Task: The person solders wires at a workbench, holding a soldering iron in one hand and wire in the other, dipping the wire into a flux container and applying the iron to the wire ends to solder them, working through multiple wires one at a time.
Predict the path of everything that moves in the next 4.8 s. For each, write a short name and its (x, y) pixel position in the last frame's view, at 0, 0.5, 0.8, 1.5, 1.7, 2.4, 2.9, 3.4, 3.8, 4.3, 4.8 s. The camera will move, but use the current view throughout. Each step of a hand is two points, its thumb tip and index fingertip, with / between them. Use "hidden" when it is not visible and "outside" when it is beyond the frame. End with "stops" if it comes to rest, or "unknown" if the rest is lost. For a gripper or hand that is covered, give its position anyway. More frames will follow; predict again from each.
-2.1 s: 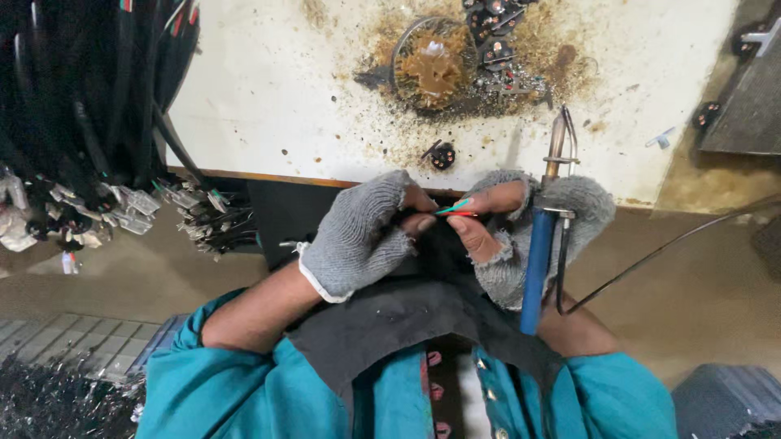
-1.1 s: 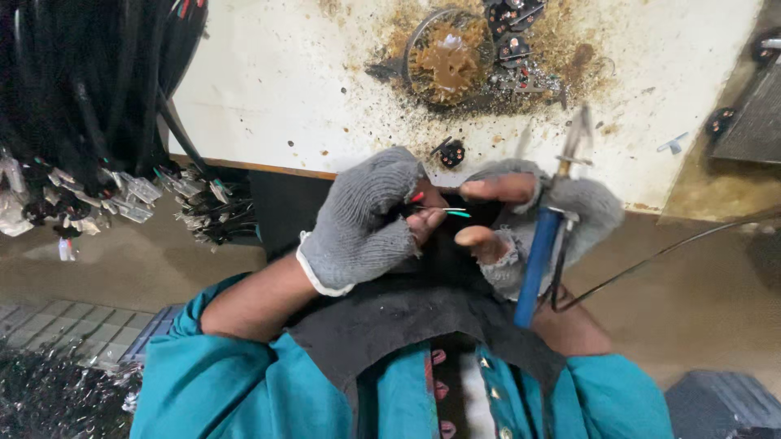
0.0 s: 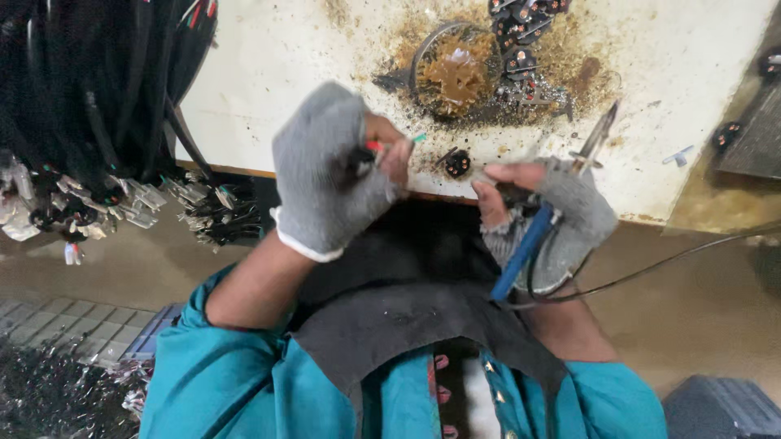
blue-handled soldering iron: (552, 207) (503, 198) (536, 218) (503, 247) (498, 248) (483, 246) (495, 248) (485, 248) (499, 250) (533, 200) (521, 195)
black cable with red and green wires: (371, 151) (382, 146) (421, 181) (434, 180) stops
left hand: (414, 143)/(393, 149) (420, 134)/(402, 138) (420, 202)/(424, 180) (432, 191)/(427, 168) (432, 190)/(425, 169) (434, 200)/(429, 167) (433, 195)/(429, 167) (436, 196)/(428, 168) (435, 193)/(427, 167) (434, 193)/(426, 168) (441, 192)/(427, 168)
right hand: (481, 191)/(492, 183) (452, 178)/(468, 179) (484, 256)/(501, 195) (478, 238)/(485, 221) (471, 220)/(482, 239) (465, 227)/(480, 251) (470, 242)/(474, 231) (461, 232)/(480, 256) (471, 238)/(491, 248) (477, 192)/(516, 175) (449, 192)/(457, 182)

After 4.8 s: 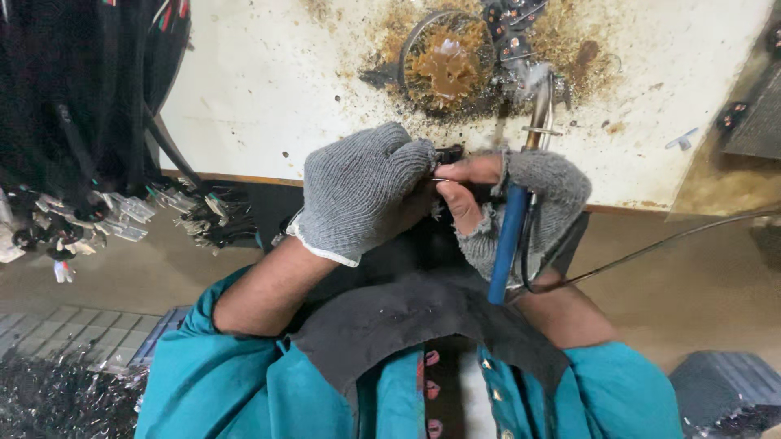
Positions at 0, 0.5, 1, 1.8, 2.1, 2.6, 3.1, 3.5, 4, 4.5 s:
blue-handled soldering iron: (520, 189) (537, 196) (532, 197) (574, 187) (565, 189) (563, 216) (494, 189) (505, 179) (504, 184) (513, 221)
black cable with red and green wires: (433, 178) (421, 180) (424, 189) (380, 82) (382, 84) (409, 206) (436, 167) (432, 162) (437, 157) (438, 152)
small round black connector: (449, 154) (439, 142) (439, 138) (399, 9) (399, 11) (465, 180) (448, 166) (445, 156) stops
left hand: (437, 189)/(421, 165) (426, 190)/(422, 183) (423, 207)/(411, 187) (409, 90)/(386, 95) (413, 85)/(390, 89) (441, 233)/(424, 222) (427, 207)/(423, 183) (424, 180)/(423, 156) (434, 172)/(426, 154) (434, 165)/(425, 156)
right hand: (445, 189)/(453, 178) (461, 197)/(467, 176) (455, 193)/(466, 185) (503, 154)/(535, 156) (497, 155)/(506, 160) (460, 203)/(489, 167) (458, 176)/(456, 168) (450, 171)/(462, 146) (460, 170)/(465, 147) (465, 242)/(490, 188)

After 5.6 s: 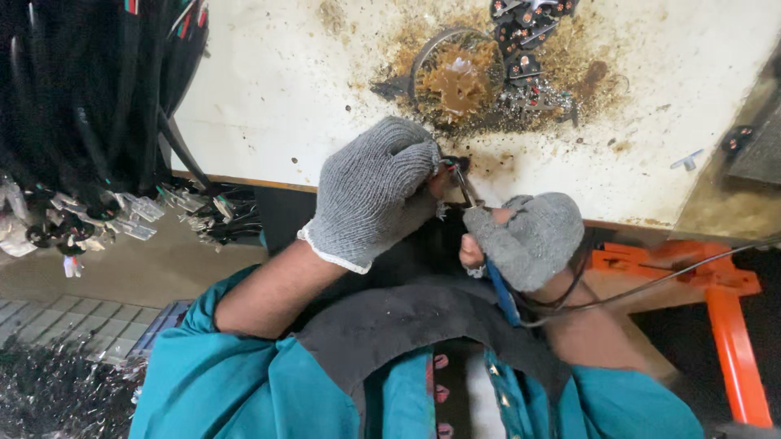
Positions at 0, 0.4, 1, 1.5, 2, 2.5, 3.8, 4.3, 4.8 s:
blue-handled soldering iron: (488, 248) (502, 252) (489, 250) (518, 242) (647, 37) (553, 206) (539, 200) (537, 220) (534, 198)
black cable with red and green wires: (442, 163) (443, 165) (444, 164) (443, 166) (442, 169) (445, 166) (444, 167) (446, 191) hidden
small round black connector: (455, 163) (456, 165) (456, 164) (455, 165) (454, 169) (455, 167) (457, 165) (476, 191) hidden
small round black connector: hidden hidden hidden hidden outside (493, 183) (497, 153) stops
left hand: (437, 185)/(428, 171) (441, 180)/(429, 170) (443, 182)/(430, 168) (439, 181)/(428, 170) (438, 183)/(426, 176) (438, 179)/(428, 172) (439, 182)/(427, 174) (430, 211)/(442, 179) (419, 96)/(408, 46)
right hand: (464, 221)/(477, 247) (479, 236)/(491, 221) (465, 239)/(474, 240) (497, 218)/(510, 211) (584, 22)/(605, 23) (497, 192)/(511, 189) (497, 170)/(504, 166) (468, 199)/(478, 170) (509, 172)/(503, 164)

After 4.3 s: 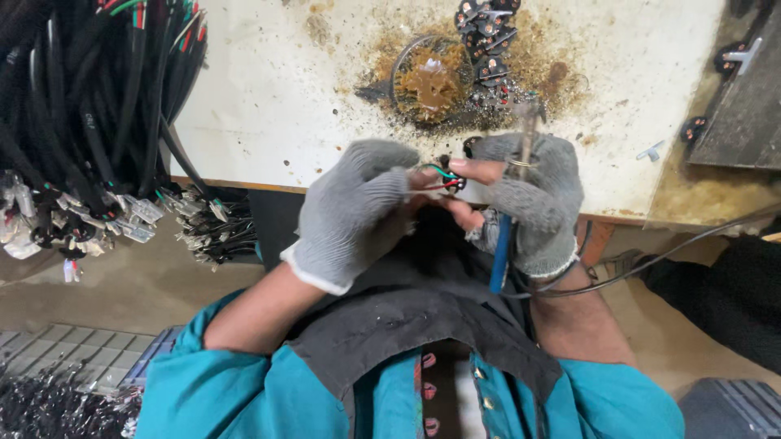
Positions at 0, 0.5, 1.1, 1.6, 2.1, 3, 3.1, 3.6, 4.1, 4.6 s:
blue-handled soldering iron: (511, 205) (510, 190) (504, 188) (501, 194) (548, 215) (544, 230) (541, 231) (528, 223) (533, 241) (525, 224)
small round black connector: (473, 146) (473, 154) (452, 159) stops
black cable with red and green wires: hidden hidden hidden (21, 123) (365, 207) (428, 221) (429, 215) (415, 221) (428, 217) (407, 230)
left hand: (414, 204)/(422, 171) (387, 79)/(376, 38) (145, 139)/(106, 128) (37, 134)/(18, 124) (335, 236)/(338, 223) (424, 238)/(419, 223) (414, 236)/(415, 219) (419, 238)/(416, 210) (405, 232)/(419, 215) (424, 248)/(428, 213)
right hand: (448, 190)/(454, 161) (486, 167)/(480, 159) (450, 167)/(465, 161) (448, 167)/(464, 156) (453, 195)/(472, 177) (447, 235)/(458, 223) (454, 236)/(468, 225) (451, 234)/(469, 223) (448, 233)/(464, 220) (451, 245)/(471, 236)

